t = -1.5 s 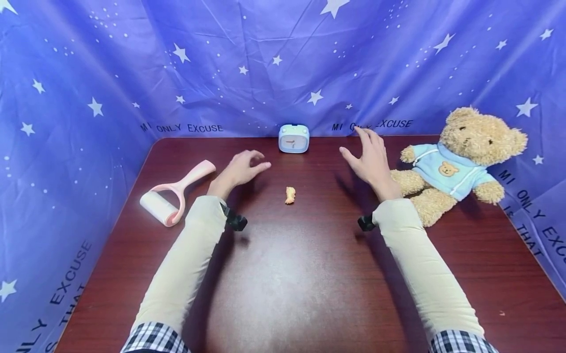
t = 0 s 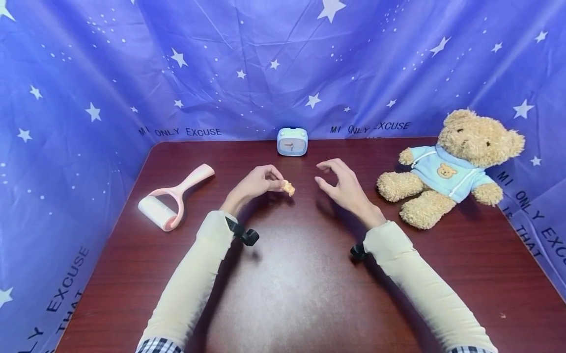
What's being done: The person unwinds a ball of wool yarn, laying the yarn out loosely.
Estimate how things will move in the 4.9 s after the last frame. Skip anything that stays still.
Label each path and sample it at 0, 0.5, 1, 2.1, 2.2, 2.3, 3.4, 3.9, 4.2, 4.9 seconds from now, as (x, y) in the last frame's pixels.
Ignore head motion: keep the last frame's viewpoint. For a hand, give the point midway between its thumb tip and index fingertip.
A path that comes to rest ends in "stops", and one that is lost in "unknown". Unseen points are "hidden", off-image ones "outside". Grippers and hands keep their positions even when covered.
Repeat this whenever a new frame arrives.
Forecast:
small orange yarn ball: (288, 188) (289, 184) (289, 184) (264, 171) (263, 171) (261, 171) (254, 171) (253, 168) (248, 168) (254, 168)
left hand: (287, 183) (289, 180) (288, 179) (261, 168) (259, 168) (258, 168) (250, 168) (249, 167) (245, 167) (250, 165)
right hand: (322, 172) (302, 184) (300, 179) (356, 158) (361, 157) (367, 155) (419, 141) (430, 139) (438, 139) (396, 160)

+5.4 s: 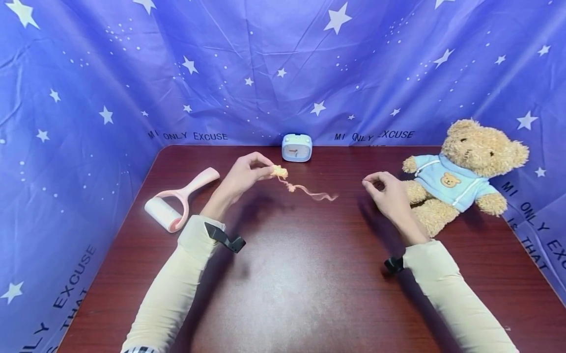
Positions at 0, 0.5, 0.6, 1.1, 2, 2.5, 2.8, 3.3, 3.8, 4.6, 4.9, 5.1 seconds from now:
small orange yarn ball: (279, 172) (288, 173) (289, 172) (290, 171) (284, 171) (280, 169) (279, 171) (272, 166) (262, 165) (256, 167) stops
left hand: (277, 168) (286, 168) (286, 168) (287, 168) (280, 168) (276, 166) (275, 167) (271, 164) (261, 163) (255, 163) stops
right hand: (370, 180) (334, 181) (327, 180) (300, 183) (310, 173) (326, 171) (332, 169) (340, 166) (371, 157) (410, 152) (420, 151) (425, 151)

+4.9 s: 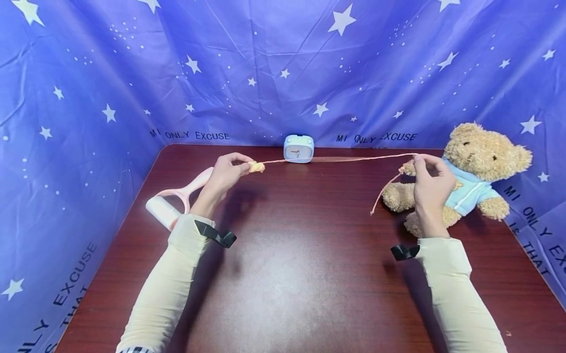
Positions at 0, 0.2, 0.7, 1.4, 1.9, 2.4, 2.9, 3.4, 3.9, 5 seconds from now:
small orange yarn ball: (256, 168) (255, 167) (256, 165) (267, 165) (276, 169) (278, 169) (279, 170) (277, 170) (269, 167) (262, 162)
left hand: (255, 164) (253, 164) (255, 162) (266, 161) (274, 165) (276, 166) (276, 166) (274, 166) (267, 163) (262, 160)
right hand: (422, 154) (428, 154) (403, 164) (358, 193) (345, 190) (311, 181) (282, 185) (283, 182) (319, 168) (349, 166)

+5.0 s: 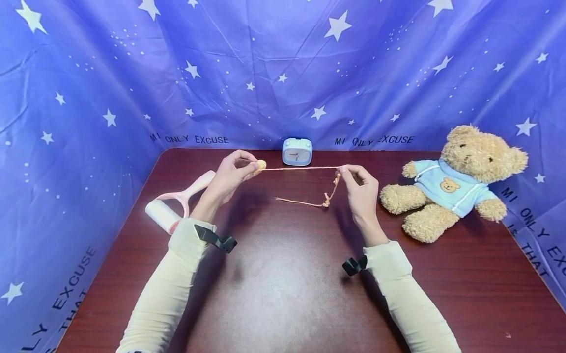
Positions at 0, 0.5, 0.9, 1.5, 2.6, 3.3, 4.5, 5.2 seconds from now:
small orange yarn ball: (260, 165) (250, 162) (246, 162) (238, 157) (243, 154) (253, 158) (258, 163) (255, 160)
left hand: (260, 163) (251, 159) (247, 156) (241, 154) (248, 150) (257, 155) (265, 160) (258, 157)
right hand: (347, 168) (362, 165) (381, 163) (392, 162) (356, 187) (330, 185) (278, 170) (316, 160)

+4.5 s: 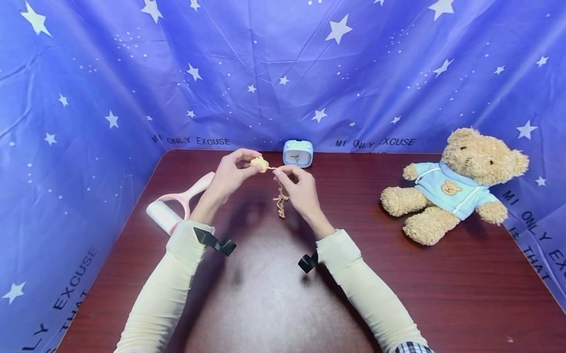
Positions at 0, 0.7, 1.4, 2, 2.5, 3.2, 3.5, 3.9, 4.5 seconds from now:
small orange yarn ball: (259, 165) (256, 161) (256, 162) (248, 160) (243, 160) (225, 156) (227, 154) (235, 153) (247, 156)
left hand: (266, 161) (259, 158) (255, 158) (248, 154) (243, 155) (225, 151) (227, 151) (237, 148) (250, 152)
right hand: (279, 172) (317, 162) (341, 163) (356, 164) (376, 159) (398, 158) (390, 163) (366, 177) (347, 198)

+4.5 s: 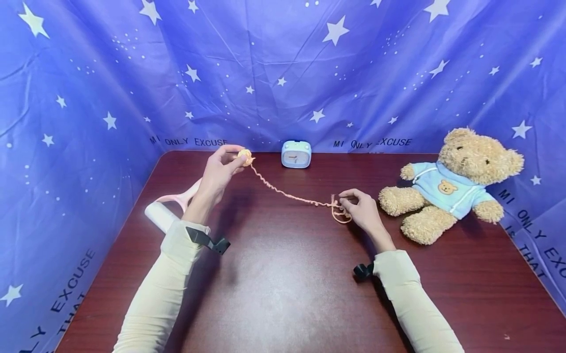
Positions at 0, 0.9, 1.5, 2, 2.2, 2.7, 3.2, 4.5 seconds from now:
small orange yarn ball: (245, 157) (254, 160) (257, 164) (254, 165) (249, 163) (248, 163) (244, 163) (224, 155)
left hand: (249, 152) (257, 156) (261, 159) (259, 161) (255, 158) (253, 158) (248, 157) (230, 152)
right hand: (345, 198) (292, 185) (272, 177) (305, 162) (317, 161) (348, 157) (370, 155) (382, 164)

